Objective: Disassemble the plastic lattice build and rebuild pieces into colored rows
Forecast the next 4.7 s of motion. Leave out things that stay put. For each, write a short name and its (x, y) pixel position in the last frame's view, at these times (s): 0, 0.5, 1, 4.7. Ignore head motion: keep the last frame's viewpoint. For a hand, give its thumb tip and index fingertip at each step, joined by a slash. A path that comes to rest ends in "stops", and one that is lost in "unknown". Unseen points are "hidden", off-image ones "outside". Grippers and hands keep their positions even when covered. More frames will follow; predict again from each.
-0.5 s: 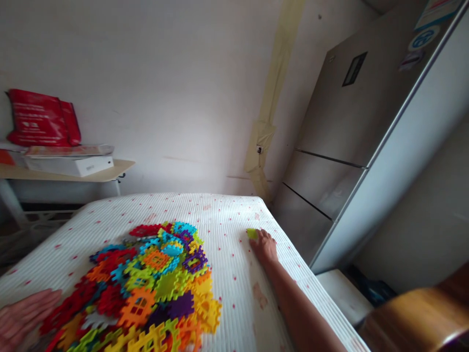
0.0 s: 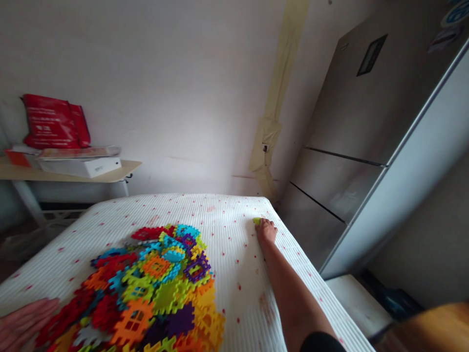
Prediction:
solid light blue tile: (174, 256) (174, 256) (174, 256) (263, 229)
right hand: (259, 225)/(260, 221) (256, 229)/(258, 222) (200, 248)/(193, 248) (265, 235)/(263, 230)

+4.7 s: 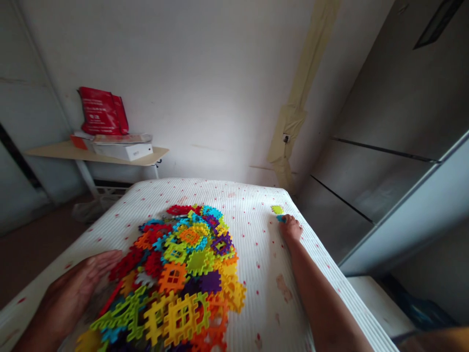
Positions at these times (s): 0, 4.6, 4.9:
solid purple tile: (210, 283) (289, 229) (290, 229)
left hand: (105, 254)/(116, 256) (136, 229)/(143, 223) (163, 245)/(181, 234)
right hand: (284, 223)/(282, 219) (292, 230)/(289, 229) (258, 235)/(254, 234)

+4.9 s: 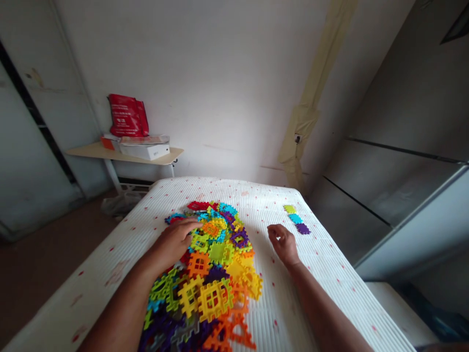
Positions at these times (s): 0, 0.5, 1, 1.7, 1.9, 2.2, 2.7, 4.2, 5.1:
solid yellow tile: (238, 266) (238, 266) (237, 268) (284, 241) (286, 243) (288, 238) (312, 240) hidden (311, 241)
left hand: (189, 235)/(202, 226) (191, 249)/(205, 243) (190, 248)/(204, 247) (191, 246)/(200, 249) (192, 246)/(201, 248) (191, 247)/(201, 247) (195, 245)/(203, 246) (194, 245)/(202, 245) (196, 242)/(205, 243)
right hand: (272, 232)/(268, 231) (256, 267)/(252, 262) (248, 277)/(234, 269) (284, 236)/(283, 236) (285, 239)/(291, 236) (287, 244)/(292, 237) (307, 244)/(313, 236) (292, 216)/(299, 218) (263, 225)/(263, 218)

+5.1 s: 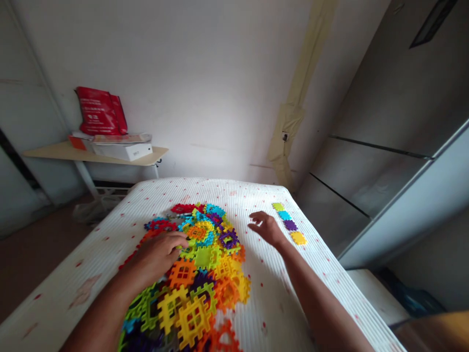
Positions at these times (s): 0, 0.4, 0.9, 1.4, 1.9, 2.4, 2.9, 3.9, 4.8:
solid lime green tile: (205, 256) (201, 257) (212, 241) (214, 240) (243, 212) (279, 203) stops
solid light blue tile: (215, 210) (215, 210) (215, 210) (215, 210) (215, 210) (215, 210) (215, 210) (213, 209) (255, 225)
left hand: (179, 248)/(189, 248) (186, 257)/(198, 254) (207, 255)/(210, 251) (203, 240)/(205, 240) (198, 229)/(201, 232) (181, 226)/(181, 227) (183, 225)/(182, 228) (191, 234)/(193, 235) (191, 238)/(193, 237)
right hand: (251, 225)/(252, 218) (206, 271)/(204, 254) (208, 252)/(212, 227) (204, 249)/(215, 223) (240, 217)/(245, 203) (277, 205)/(281, 201) (274, 207)/(278, 202) (217, 213)/(219, 206) (261, 230)/(260, 221)

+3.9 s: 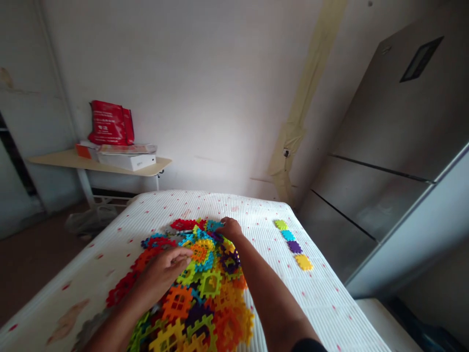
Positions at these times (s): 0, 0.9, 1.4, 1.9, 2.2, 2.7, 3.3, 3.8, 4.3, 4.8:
solid light blue tile: (215, 226) (258, 245) (282, 229) (287, 231) (287, 231) (286, 232) (289, 234) stops
purple open frame tile: (216, 237) (216, 237) (216, 237) (216, 237) (216, 237) (216, 237) (216, 237) (225, 235) (257, 247) (258, 247)
right hand: (219, 231)/(221, 222) (265, 251)/(263, 241) (278, 234)/(282, 225) (286, 234)/(290, 228) (285, 234)/(289, 229) (284, 235)/(289, 230) (240, 237)/(238, 231) (229, 233)/(225, 231) (260, 244)/(257, 239) (256, 251)/(262, 244)

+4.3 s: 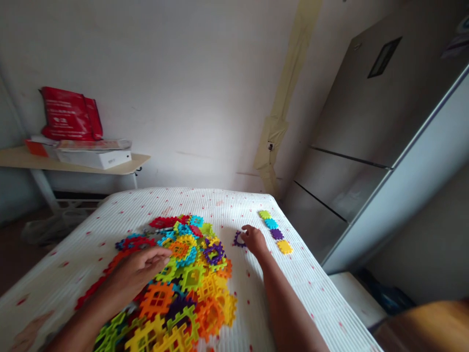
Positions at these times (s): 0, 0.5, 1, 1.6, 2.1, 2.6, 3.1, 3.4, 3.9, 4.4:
purple open frame tile: (240, 239) (242, 238) (264, 231) (268, 235) stops
purple open frame tile: (214, 254) (214, 254) (214, 254) (214, 254) (214, 254) (214, 254) (212, 251) (213, 249) (267, 224) (267, 234)
right hand: (244, 236)/(241, 230) (240, 242)/(246, 235) (263, 236)/(264, 230) (270, 237)/(271, 232) (275, 231)/(271, 226) (265, 239)/(261, 237) (208, 259)/(219, 245) (210, 257)/(218, 245) (262, 228)/(267, 222) (267, 236)/(271, 233)

